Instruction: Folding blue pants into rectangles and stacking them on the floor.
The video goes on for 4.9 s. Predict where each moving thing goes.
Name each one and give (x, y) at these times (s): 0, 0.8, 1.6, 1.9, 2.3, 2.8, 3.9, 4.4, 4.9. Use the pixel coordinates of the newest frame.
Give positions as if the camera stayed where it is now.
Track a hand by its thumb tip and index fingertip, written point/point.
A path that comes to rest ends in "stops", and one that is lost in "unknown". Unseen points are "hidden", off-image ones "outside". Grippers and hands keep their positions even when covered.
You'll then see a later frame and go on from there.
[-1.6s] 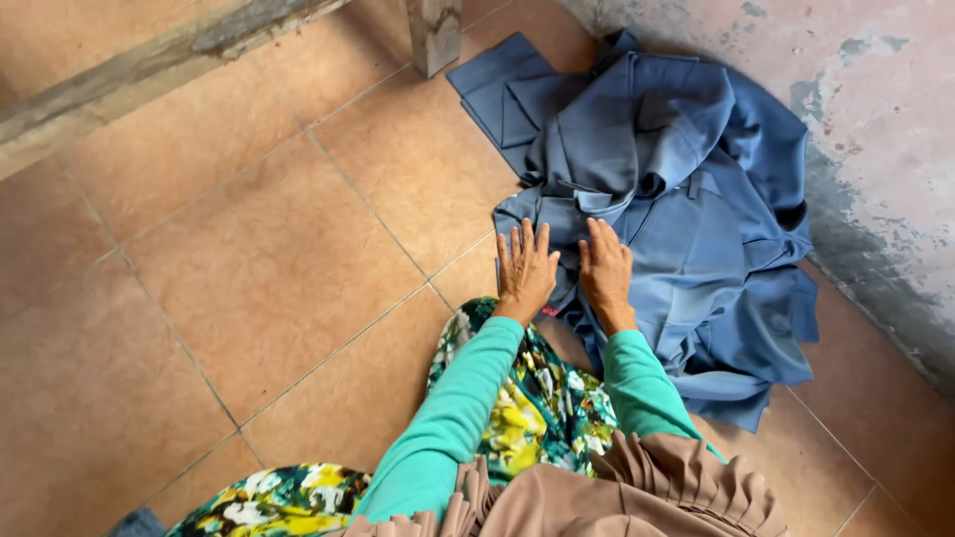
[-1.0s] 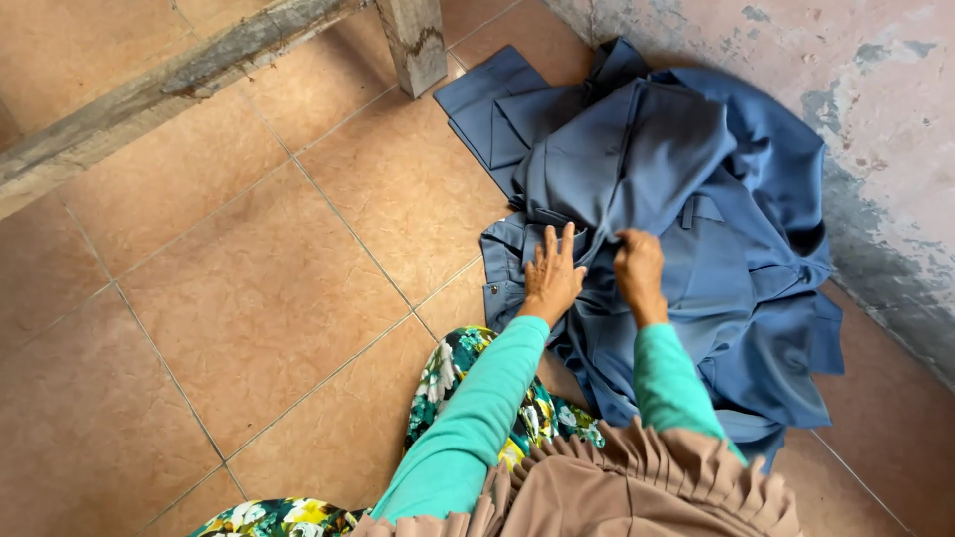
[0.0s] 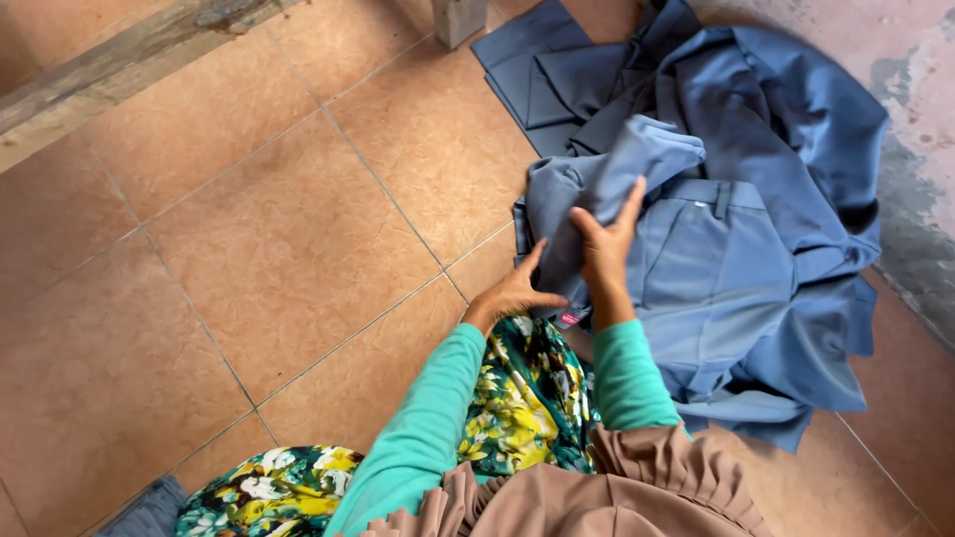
blue pants: (600, 201) (455, 231) (374, 255) (356, 286) (312, 312) (277, 336) (233, 380) (210, 336) (266, 358)
left hand: (570, 307)/(546, 239) (400, 294)/(394, 299) (292, 318)/(320, 336) (262, 391)/(291, 392) (152, 427)/(195, 434) (311, 361)/(352, 357) (264, 394)/(287, 387) (111, 419)/(144, 391) (231, 437)/(259, 444)
right hand: (572, 209)/(646, 176) (494, 254)/(518, 238) (376, 316)/(373, 293) (401, 347)/(389, 317) (410, 335)/(389, 319) (361, 374)/(352, 362) (414, 308)/(404, 308) (421, 250)/(407, 255) (468, 286)/(458, 276)

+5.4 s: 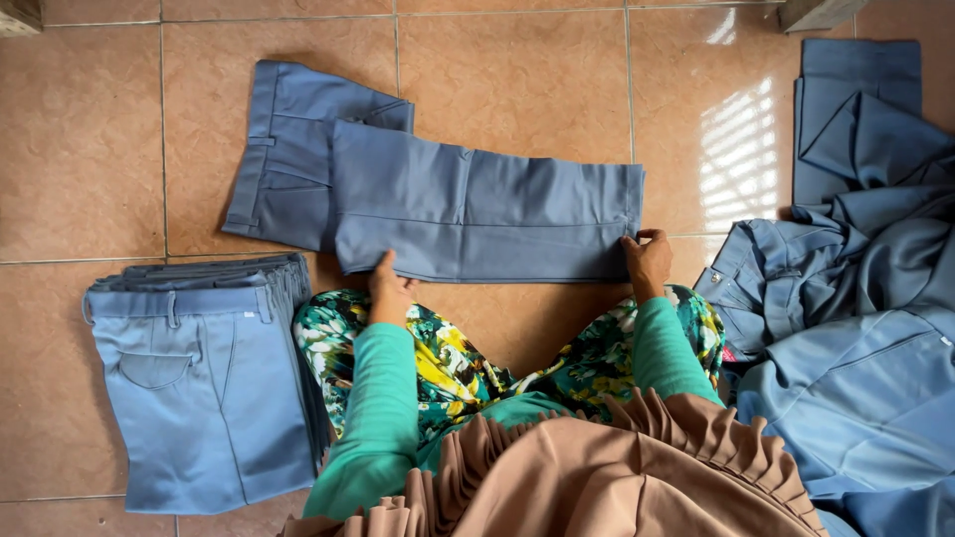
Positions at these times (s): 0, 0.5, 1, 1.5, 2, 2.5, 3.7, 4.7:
blue pants: (425, 197) (428, 196) (430, 198) (455, 193) (545, 188) (457, 178) (547, 227) (498, 216)
left hand: (392, 245)/(393, 257) (473, 248)/(473, 226) (465, 253)/(462, 228) (499, 248)/(500, 224) (581, 242)/(583, 226) (461, 210)/(451, 213) (541, 293)/(559, 260) (420, 254)/(404, 241)
right hand: (625, 237)/(642, 236) (632, 243)/(644, 235) (619, 238)/(649, 238) (682, 219)/(688, 219) (788, 174)/(801, 155) (575, 207)/(584, 196) (709, 262)/(710, 228) (529, 321)/(537, 278)

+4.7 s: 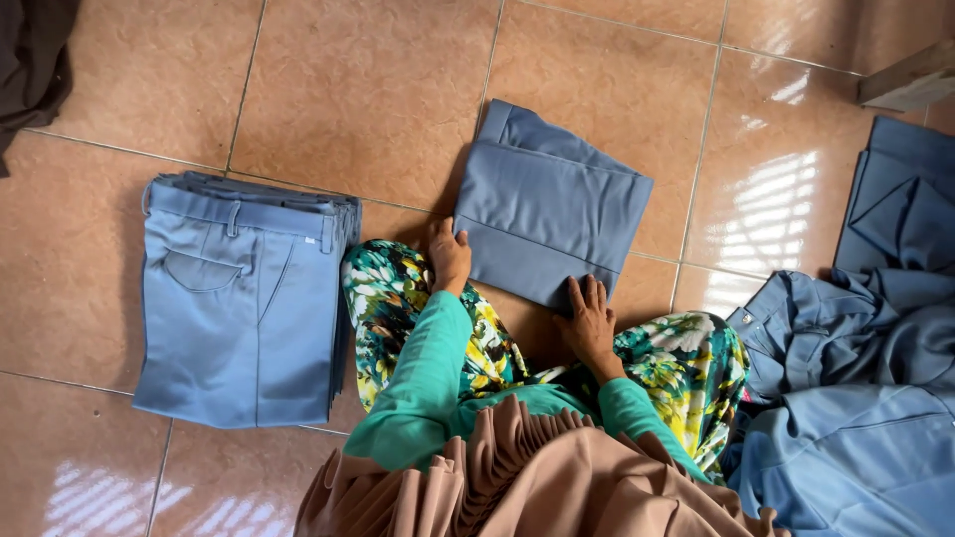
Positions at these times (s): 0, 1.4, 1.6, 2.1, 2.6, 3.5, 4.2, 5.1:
blue pants: (549, 212) (570, 212) (577, 209) (584, 207) (571, 209) (553, 215) (559, 213) (414, 143)
left hand: (463, 231)/(450, 215) (612, 276)/(604, 277) (562, 294)/(558, 321) (510, 240)/(484, 225) (528, 261)/(499, 252) (527, 281)/(493, 278) (537, 277)/(520, 274) (319, 219)/(315, 203)
right hand: (555, 319)/(572, 279) (581, 304)/(573, 300) (579, 301)/(574, 302) (584, 304)/(583, 293) (565, 309)/(563, 297) (640, 236)/(643, 241) (614, 255)/(619, 260) (513, 65)/(532, 69)

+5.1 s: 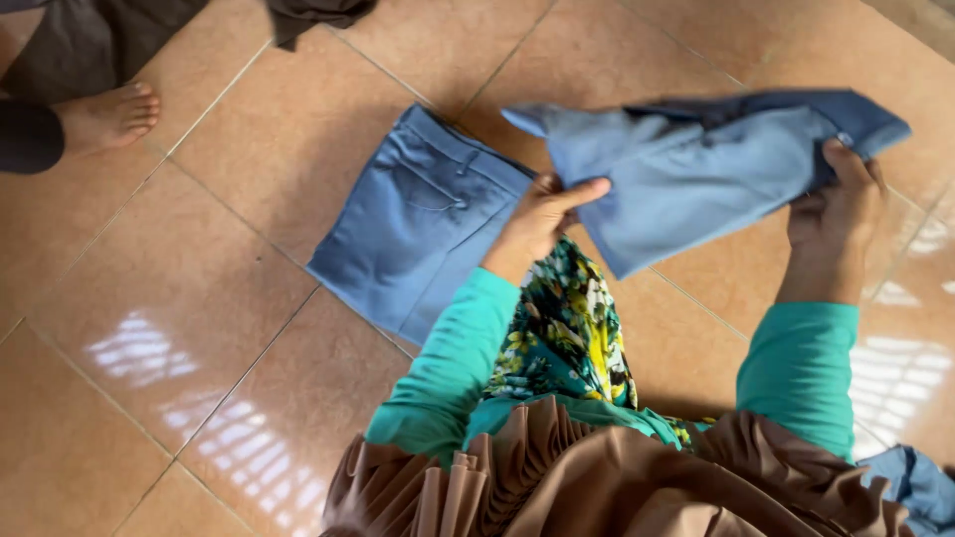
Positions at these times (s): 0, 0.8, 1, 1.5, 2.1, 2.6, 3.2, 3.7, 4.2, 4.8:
blue pants: (701, 167) (428, 235) (428, 234) (420, 230) stops
left hand: (608, 189)/(605, 176) (404, 317)/(377, 299) (407, 319)/(374, 299) (358, 257)/(330, 246) (518, 206)/(509, 175) (524, 204)/(513, 173) (628, 247)/(623, 218) (726, 298)/(721, 270) (903, 523)/(926, 500) outside/(869, 522)
right hand: (827, 143)/(844, 153) (515, 219)/(537, 201) (513, 217)/(534, 199) (561, 192)/(570, 178) (520, 216)/(519, 181) (527, 214)/(530, 177) (642, 265)/(666, 239) (749, 315)/(779, 299) (898, 522)/outside outside

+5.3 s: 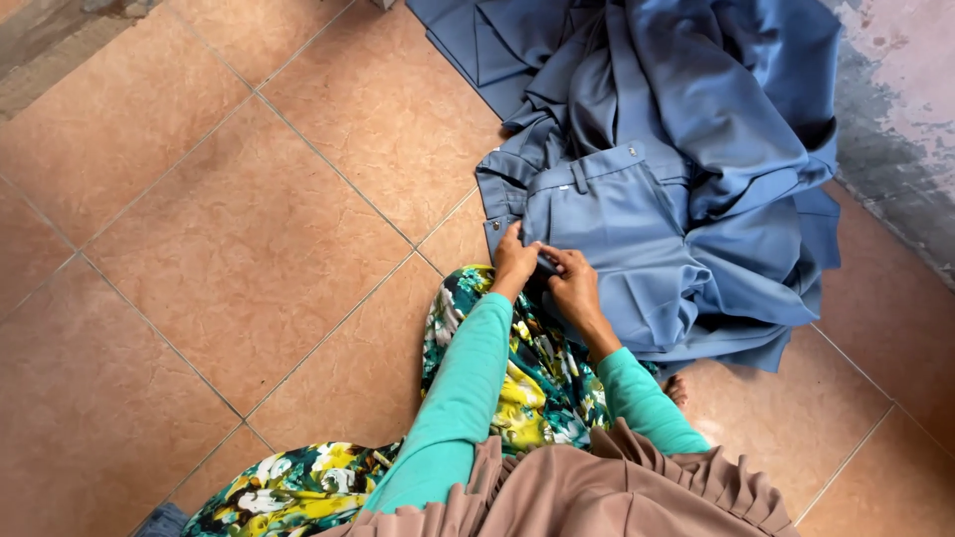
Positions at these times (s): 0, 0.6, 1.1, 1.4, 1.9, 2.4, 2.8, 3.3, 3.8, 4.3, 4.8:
blue pants: (627, 251) (584, 275) (580, 276) (614, 276) (616, 274) (590, 271) (575, 279) (549, 279) (555, 278) (494, 271) (398, 278)
left hand: (538, 241)/(521, 223) (447, 245)/(431, 229) (451, 193)/(448, 177) (530, 180)/(520, 163) (506, 197)/(503, 190) (333, 238)/(341, 232) (358, 316)/(358, 317) (339, 300)/(317, 295) (352, 264)/(317, 262) (256, 284)/(219, 288) (127, 388)/(105, 422)
right hand: (555, 279)/(544, 246) (661, 219)/(674, 210) (712, 169)/(725, 148) (718, 220)/(766, 216) (714, 214)/(719, 229) (469, 157)/(487, 143) (426, 300)/(423, 275) (391, 299)/(366, 288) (401, 310)/(370, 309) (408, 316)/(398, 305) (353, 331)/(357, 326)

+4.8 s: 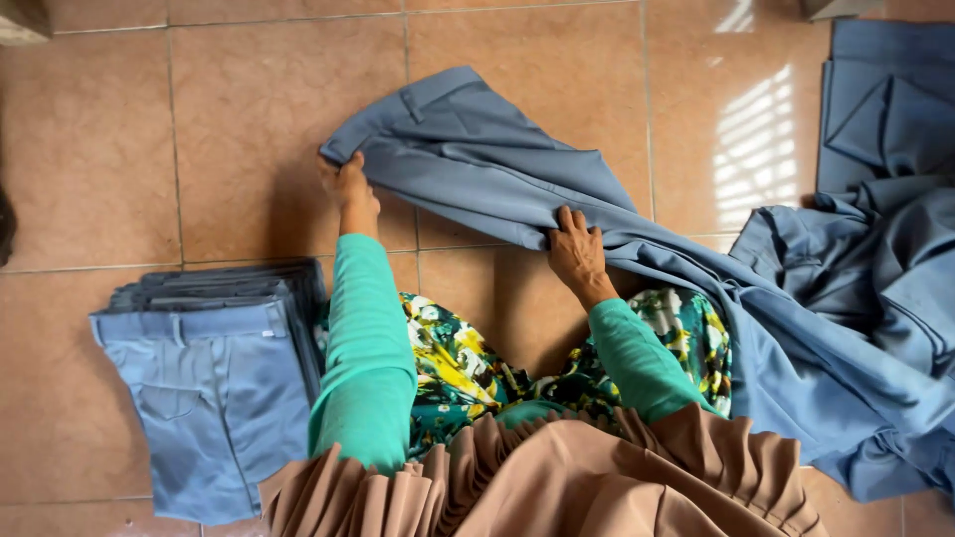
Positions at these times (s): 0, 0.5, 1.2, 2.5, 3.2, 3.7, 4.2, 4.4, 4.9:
blue pants: (619, 231) (596, 239) (498, 217) (439, 160) (428, 196) (433, 200) (434, 199) (424, 197) (422, 196)
left hand: (359, 139)/(317, 149) (479, 212)/(500, 248) (335, 199)/(355, 217) (270, 145)/(285, 141) (374, 246)/(322, 246) (401, 225)/(388, 236) (308, 220)/(312, 227) (352, 237)/(338, 253) (435, 253)/(428, 265)
right hand: (551, 242)/(555, 240) (536, 254)/(538, 249) (567, 262)/(574, 247) (661, 229)/(667, 246) (658, 265)/(686, 244) (665, 246)/(702, 219) (699, 212)/(720, 165) (657, 237)/(686, 212) (627, 255)/(660, 226)

